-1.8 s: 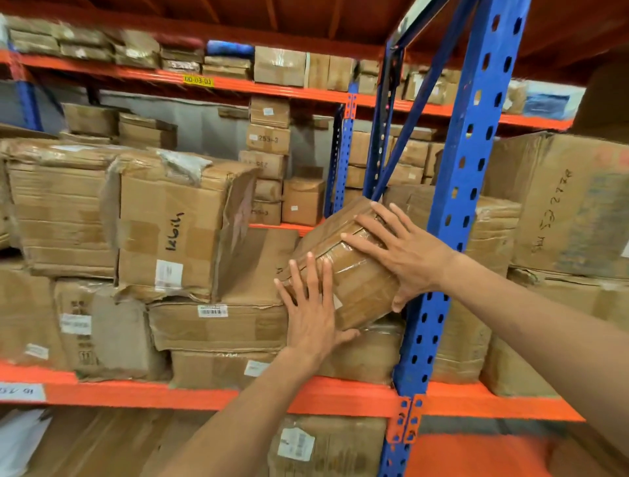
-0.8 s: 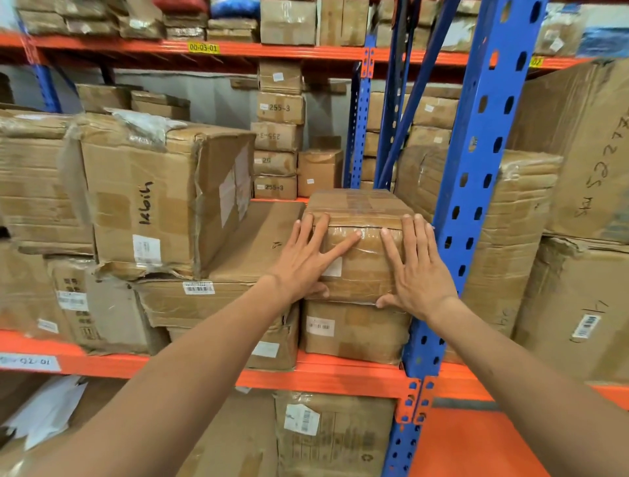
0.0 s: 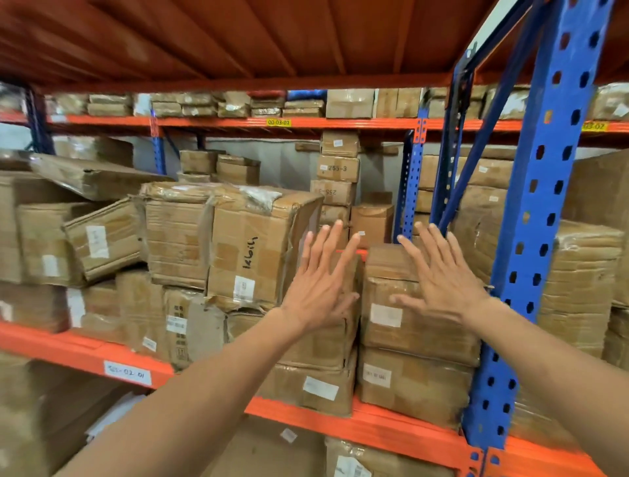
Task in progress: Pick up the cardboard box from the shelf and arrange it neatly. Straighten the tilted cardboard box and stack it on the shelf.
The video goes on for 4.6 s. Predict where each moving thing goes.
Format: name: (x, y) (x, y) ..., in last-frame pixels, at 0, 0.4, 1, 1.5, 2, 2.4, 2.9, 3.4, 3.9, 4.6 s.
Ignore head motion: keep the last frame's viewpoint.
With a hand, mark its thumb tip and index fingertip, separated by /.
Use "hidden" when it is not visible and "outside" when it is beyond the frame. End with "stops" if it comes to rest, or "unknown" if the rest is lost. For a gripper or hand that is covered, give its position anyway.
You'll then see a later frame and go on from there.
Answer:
cardboard box marked 'lebih': (260, 246) (260, 246) (268, 251) (297, 249) (379, 219) (429, 240) (422, 242) (423, 238) (445, 240) (445, 240)
creased cardboard box with faint writing: (179, 236) (179, 236) (179, 236) (179, 236) (179, 236) (179, 236) (179, 236) (179, 236) (179, 236) (199, 245)
left hand: (359, 293)/(353, 231) (265, 265)/(191, 219) (259, 275)/(207, 244) (269, 276)/(251, 238) (341, 225)/(333, 182) (398, 234)/(396, 198) (393, 242)/(391, 203) (399, 236)/(389, 189) (239, 215)/(182, 177) (188, 266)/(140, 232)
right hand: (388, 292)/(405, 231) (264, 236)/(259, 165) (254, 250)/(240, 183) (306, 267)/(309, 184) (387, 245)/(431, 169) (449, 250)/(447, 197) (449, 258)/(443, 207) (447, 251)/(442, 199) (283, 226)/(276, 168) (176, 238)/(137, 182)

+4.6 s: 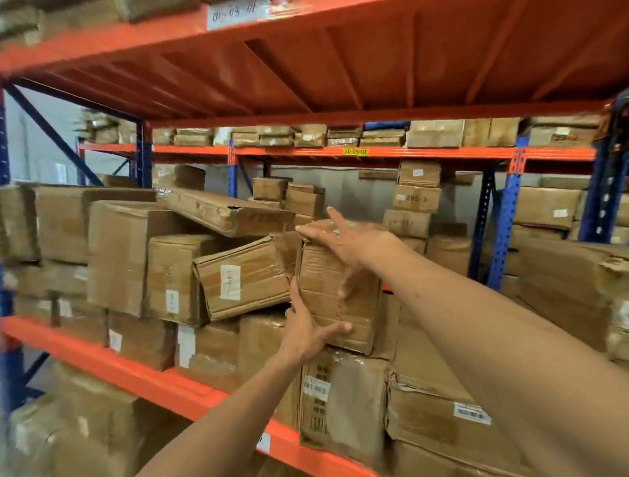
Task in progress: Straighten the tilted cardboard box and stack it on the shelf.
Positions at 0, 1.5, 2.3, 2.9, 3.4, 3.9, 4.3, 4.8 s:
creased cardboard box with faint writing: (339, 293) (491, 333) (485, 300) stops
flat cardboard box marked 6492: (228, 212) (228, 212) (228, 212) (228, 212) (212, 213) (227, 212) (228, 209) (216, 196)
left hand: (353, 326)/(289, 278) (471, 334)/(462, 293) (427, 305)/(384, 247) (222, 264)/(182, 225) (222, 236)/(179, 209) (252, 235)/(215, 185) (221, 212)/(208, 195) (173, 190)/(164, 182)
right hand: (341, 291)/(301, 226) (538, 366)/(571, 320) (480, 315)/(515, 252) (258, 259)/(282, 205) (235, 236)/(275, 201) (265, 232)/(293, 212) (244, 211)/(266, 191) (207, 200)/(215, 187)

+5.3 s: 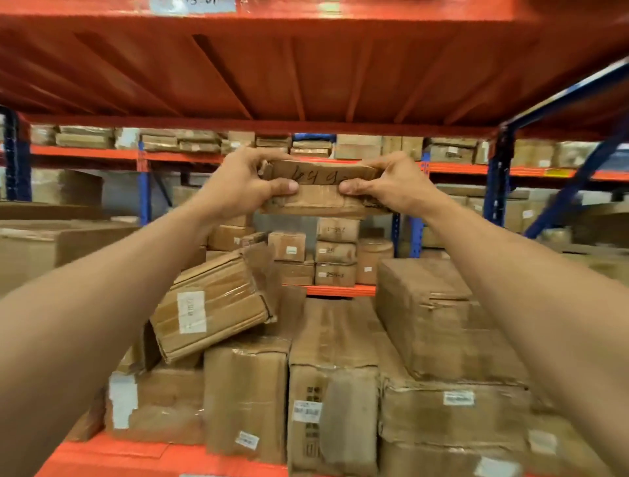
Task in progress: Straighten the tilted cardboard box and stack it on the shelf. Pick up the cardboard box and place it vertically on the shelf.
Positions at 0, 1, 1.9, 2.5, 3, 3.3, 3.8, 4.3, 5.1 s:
flat cardboard box marked 6492: (319, 186) (448, 271) (473, 267) stops
cardboard box with slanted white label: (211, 303) (211, 303) (223, 300) (242, 302) (252, 300) (282, 286) (375, 303) (370, 304) (369, 303)
left hand: (300, 188)/(299, 165) (473, 277)/(475, 267) (214, 326)/(154, 272) (211, 341)/(186, 264) (235, 313)/(196, 256) (267, 287)/(257, 225) (386, 299)/(427, 236) (389, 303)/(420, 231) (355, 322)/(364, 237)
right hand: (339, 189)/(340, 178) (518, 281)/(509, 260) (256, 294)/(254, 238) (250, 316)/(254, 270) (261, 313)/(273, 272) (289, 303)/(311, 269) (383, 336)/(403, 330) (409, 347)/(423, 335) (386, 286)/(402, 239)

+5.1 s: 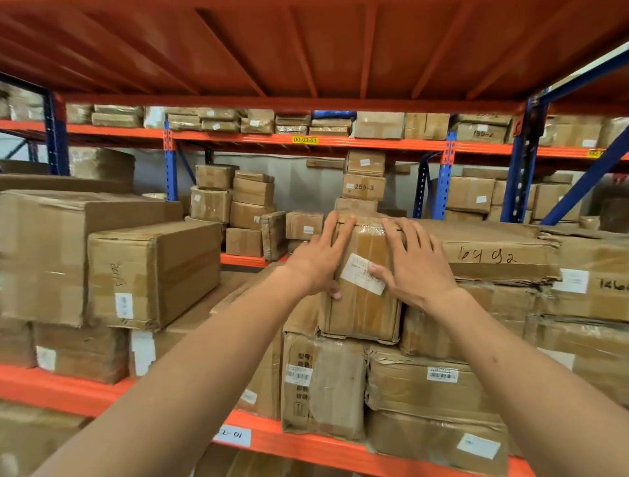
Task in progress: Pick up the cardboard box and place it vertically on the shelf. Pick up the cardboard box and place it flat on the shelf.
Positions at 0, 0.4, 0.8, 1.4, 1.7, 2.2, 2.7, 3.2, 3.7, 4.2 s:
cardboard box with slanted white label: (362, 280) (356, 269) stops
cardboard box marked 5472: (147, 273) (147, 273) (147, 273) (153, 273) (163, 273) (187, 275) (210, 259) (262, 275) (261, 276) (234, 276)
left hand: (339, 295)/(350, 213) (245, 282)/(197, 224) (152, 315)/(84, 279) (149, 300)/(94, 277) (148, 293)/(109, 276) (162, 294)/(154, 258) (186, 270)/(185, 227) (238, 290)/(239, 242) (240, 295)/(237, 243) (108, 250)/(55, 217)
right hand: (369, 262)/(388, 216) (301, 242)/(314, 202) (145, 270)/(155, 234) (139, 268)/(134, 222) (156, 268)/(141, 214) (189, 284)/(197, 236) (216, 270)/(239, 227) (271, 285)/(295, 242) (274, 288)/(295, 250) (155, 224)/(175, 180)

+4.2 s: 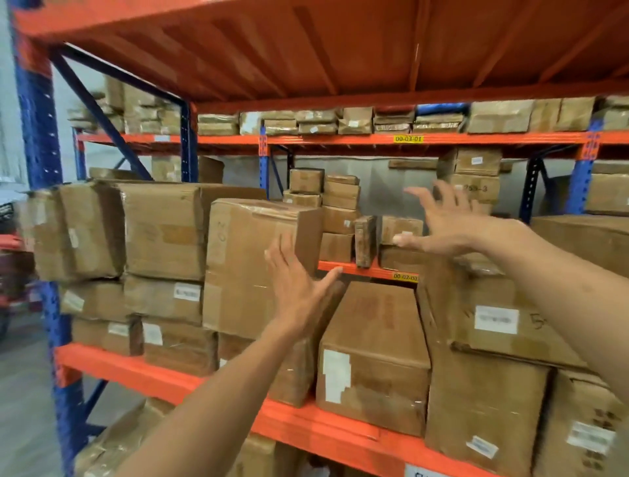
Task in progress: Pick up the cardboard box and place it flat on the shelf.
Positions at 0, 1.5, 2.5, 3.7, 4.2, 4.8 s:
large cardboard box marked 3503: (258, 268) (352, 297) (370, 302) (362, 309) stops
cardboard box marked 0028: (172, 229) (172, 229) (172, 229) (172, 229) (173, 233) (202, 225)
left hand: (341, 265)/(284, 228) (331, 327)/(338, 256) (324, 299)/(318, 261) (205, 266)/(148, 230) (162, 263)/(112, 229) (167, 245)/(139, 203)
right hand: (393, 236)/(407, 185) (367, 339)/(410, 293) (373, 294)/(387, 258) (225, 241)/(229, 191) (141, 228)/(103, 177) (161, 224)/(157, 176)

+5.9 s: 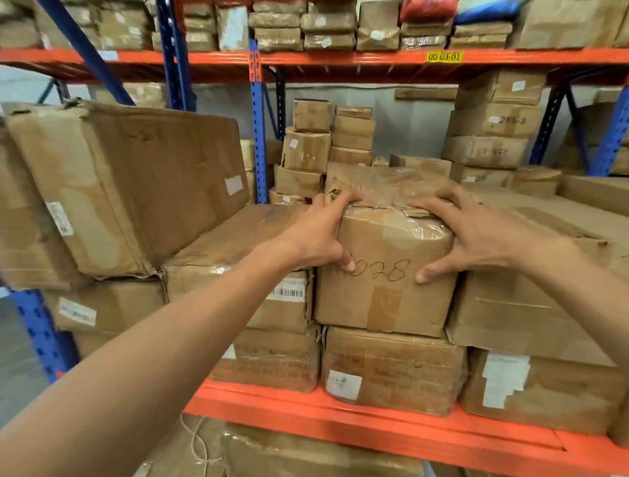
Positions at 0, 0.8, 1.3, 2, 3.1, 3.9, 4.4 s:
cardboard box marked 0028: (385, 258) (392, 259) (371, 272) stops
cardboard box with small barcode sticker: (133, 187) (133, 187) (133, 187) (94, 190) (206, 217) (175, 220) (175, 220)
left hand: (354, 269)/(359, 197) (356, 271)/(360, 193) (144, 202)/(22, 178) (117, 229)/(43, 181) (207, 250)/(210, 182) (49, 197)/outside (46, 240)/outside
right hand: (412, 280)/(406, 199) (417, 278)/(410, 203) (180, 166)/(190, 64) (90, 173)/(5, 94) (246, 251)/(275, 197) outside (22, 197)/outside

